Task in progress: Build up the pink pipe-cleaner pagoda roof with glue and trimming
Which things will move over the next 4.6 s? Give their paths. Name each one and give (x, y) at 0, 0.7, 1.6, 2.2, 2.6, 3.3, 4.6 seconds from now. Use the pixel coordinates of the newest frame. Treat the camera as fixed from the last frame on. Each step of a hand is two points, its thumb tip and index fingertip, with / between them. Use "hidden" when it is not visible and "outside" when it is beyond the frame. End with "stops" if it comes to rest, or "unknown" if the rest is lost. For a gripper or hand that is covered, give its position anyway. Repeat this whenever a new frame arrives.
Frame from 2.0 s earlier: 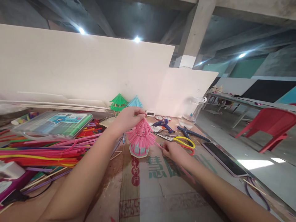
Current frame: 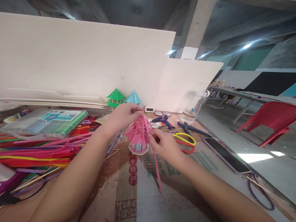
left hand: (143, 112)/(144, 114) (143, 113)/(143, 116) (142, 113)/(143, 117) (144, 119)/(143, 117) stops
right hand: (149, 136)/(151, 141) (147, 136)/(148, 141) (147, 134)/(149, 141) (147, 135)/(149, 141) (147, 135)/(149, 141) (147, 134)/(147, 139) (146, 133)/(145, 138)

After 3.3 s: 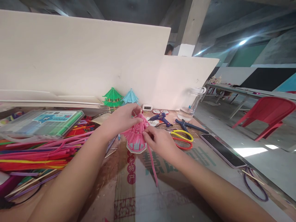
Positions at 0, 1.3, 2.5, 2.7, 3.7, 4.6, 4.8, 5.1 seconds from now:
long pink pipe cleaner: (151, 154) (149, 151) (147, 151) (148, 152) (154, 151) (158, 159) (157, 158) (155, 157)
left hand: (140, 119)/(139, 116) (139, 117)/(139, 116) (139, 117)/(140, 115) (139, 119)/(140, 115) (141, 113)/(140, 114) stops
right hand: (144, 133)/(144, 138) (143, 132)/(143, 137) (143, 133)/(141, 132) (143, 132)/(141, 132) (148, 132)/(148, 136) (148, 135)/(151, 142) (148, 135)/(151, 142) (147, 136)/(149, 143)

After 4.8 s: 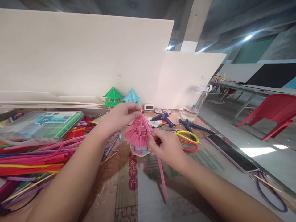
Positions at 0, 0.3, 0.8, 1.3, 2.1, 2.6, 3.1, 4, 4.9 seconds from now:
long pink pipe cleaner: (160, 162) (158, 161) (158, 159) (158, 162) (155, 159) (151, 155) (146, 156) (146, 157) (142, 155)
left hand: (142, 113)/(142, 116) (143, 113)/(142, 116) (143, 113)/(142, 116) (142, 114)/(142, 117) (143, 113)/(143, 116) (143, 118)/(143, 116) (142, 118)/(143, 117) (141, 123)/(145, 115) (144, 113)/(146, 108)
right hand: (150, 137)/(153, 144) (149, 138)/(151, 145) (149, 137)/(151, 144) (148, 137)/(153, 145) (144, 136)/(145, 142) (151, 134)/(146, 132) (150, 137)/(143, 134) (144, 135)/(143, 136) (147, 136)/(144, 136)

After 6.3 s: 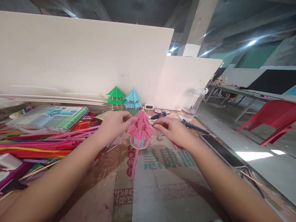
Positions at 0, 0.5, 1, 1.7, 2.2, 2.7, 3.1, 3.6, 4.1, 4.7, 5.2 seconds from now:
left hand: (137, 118)/(131, 125) (144, 125)/(137, 131) (142, 128)/(137, 134) (130, 113)/(128, 117) (140, 127)/(133, 126) (139, 120)/(140, 114) (139, 124)/(140, 115) (140, 124)/(141, 116) (141, 125)/(143, 120) (141, 124)/(141, 116) (141, 125)/(141, 117)
right hand: (155, 125)/(153, 127) (163, 119)/(161, 123) (160, 123)/(159, 126) (173, 131)/(169, 133) (172, 132)/(170, 132) (151, 128)/(145, 124) (150, 131)/(144, 127) (150, 132)/(143, 128) (150, 132)/(142, 128) (150, 132)/(143, 129) (150, 132)/(144, 130)

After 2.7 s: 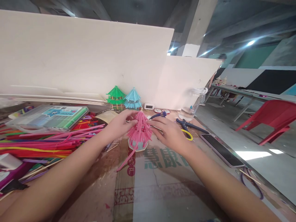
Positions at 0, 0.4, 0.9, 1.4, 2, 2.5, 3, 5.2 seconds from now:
left hand: (139, 120)/(140, 114) (140, 123)/(141, 115) (140, 124)/(141, 115) (141, 125)/(143, 119) (142, 124)/(141, 115) (141, 124)/(141, 117) (138, 116)/(136, 111) (139, 110)/(140, 113)
right hand: (151, 128)/(146, 124) (150, 131)/(144, 127) (150, 131)/(143, 128) (150, 132)/(142, 128) (151, 132)/(143, 128) (151, 131)/(145, 129) (165, 117)/(174, 126) (176, 127)/(173, 122)

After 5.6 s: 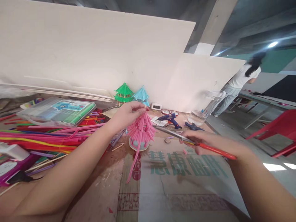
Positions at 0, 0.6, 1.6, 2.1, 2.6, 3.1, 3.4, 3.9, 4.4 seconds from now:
long pink pipe cleaner: (138, 150) (138, 150) (138, 150) (138, 150) (138, 150) (138, 150) (138, 150) (138, 150) (157, 151)
red and yellow handled scissors: (191, 137) (182, 144) (177, 143) (175, 143) (174, 143) (179, 139) (175, 137) (181, 141) (181, 141)
left hand: (147, 109)/(148, 112) (154, 112)/(153, 114) (155, 112)/(155, 116) (153, 112)/(153, 115) (149, 109)/(149, 111) (148, 109)/(148, 112) (148, 108)/(148, 111) stops

